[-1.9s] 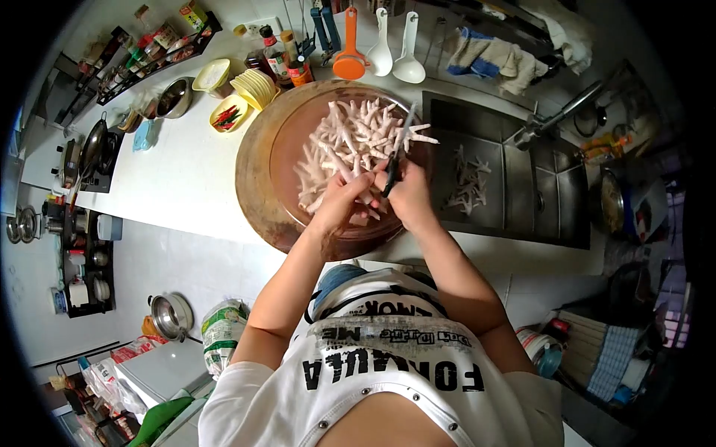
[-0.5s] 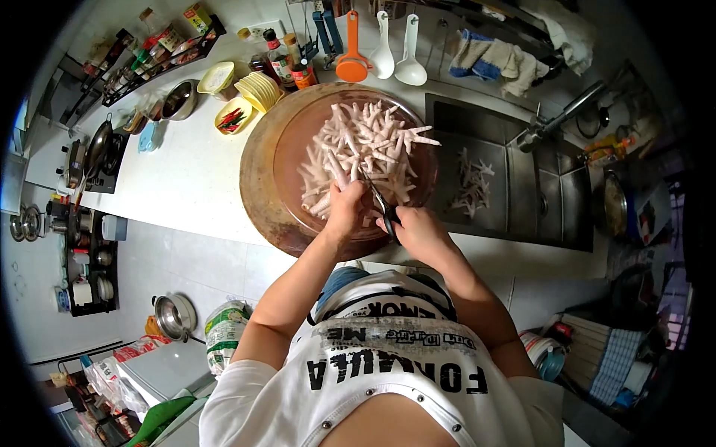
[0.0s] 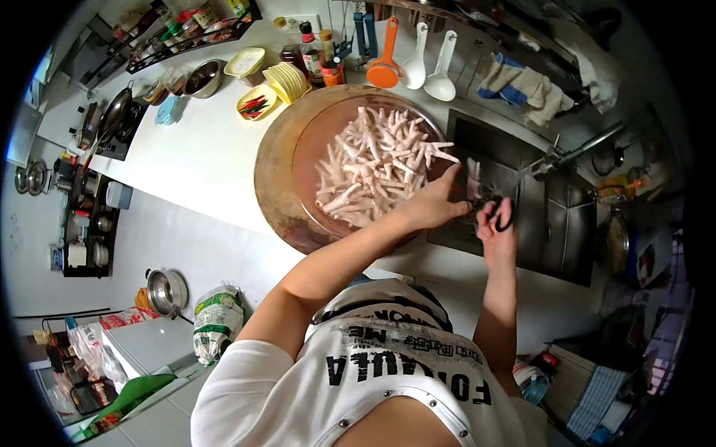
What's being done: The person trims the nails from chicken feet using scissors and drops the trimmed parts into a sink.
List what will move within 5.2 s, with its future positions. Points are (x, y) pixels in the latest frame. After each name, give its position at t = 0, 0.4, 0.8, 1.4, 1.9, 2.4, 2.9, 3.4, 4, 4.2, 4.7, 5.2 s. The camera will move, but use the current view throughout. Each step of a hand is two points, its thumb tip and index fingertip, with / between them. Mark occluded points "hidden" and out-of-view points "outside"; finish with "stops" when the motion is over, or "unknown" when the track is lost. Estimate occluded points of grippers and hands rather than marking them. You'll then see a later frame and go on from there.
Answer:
black-handled scissors: (506, 201) (499, 210) (441, 198) (385, 185) (390, 185) (392, 192) (398, 186) (394, 188) (401, 197) (409, 196) (398, 196) (390, 193)
raw chicken foot: hidden hidden (339, 180) (358, 172) (367, 168) (365, 173) (358, 168) (369, 177) (365, 171) (360, 166) (356, 163) (363, 170)
left hand: (467, 207)/(459, 167) (337, 202)/(335, 192) (352, 189)/(349, 178) (371, 168)/(371, 165) (377, 175)/(376, 169) (376, 174)/(372, 169) (375, 164)/(380, 164) (377, 181)/(378, 167) (375, 174)/(372, 165) (375, 171)/(368, 168) (369, 168)/(367, 168) (376, 175)/(371, 174)
right hand: (508, 199)/(492, 208) (502, 205)/(484, 215) (429, 203)/(426, 218) (384, 207)/(403, 205) (388, 205)/(409, 204) (391, 208)/(406, 214) (387, 203)/(409, 208) (384, 206)/(408, 210) (390, 208)/(404, 227) (396, 204)/(406, 224) (385, 212)/(402, 220) (381, 215)/(404, 218)

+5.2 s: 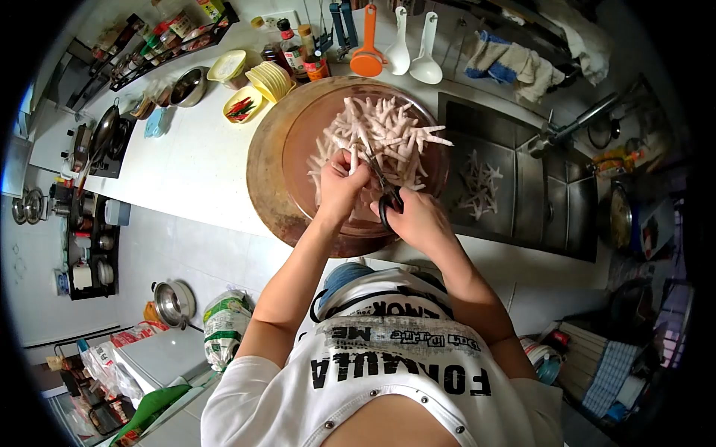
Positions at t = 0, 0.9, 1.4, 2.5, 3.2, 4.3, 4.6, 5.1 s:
black-handled scissors: (383, 183) (401, 181) (419, 153) (384, 195) (515, 172) (390, 182) stops
raw chicken foot: (354, 162) (353, 156) (371, 167) (355, 156) (473, 174) hidden hidden hidden
left hand: (367, 166)/(362, 165) (363, 162)/(363, 155) (380, 171)/(385, 168) (366, 160)/(367, 169) (473, 188)/(459, 162) (353, 155)/(358, 155) (357, 161)/(360, 154) (361, 165)/(360, 163)
right hand: (376, 207)/(400, 207) (388, 198)/(398, 207) (391, 166)/(391, 167) (377, 210)/(394, 210) (511, 172)/(495, 183) (379, 193)/(387, 208) (375, 198)/(393, 201) (379, 203)/(403, 204)

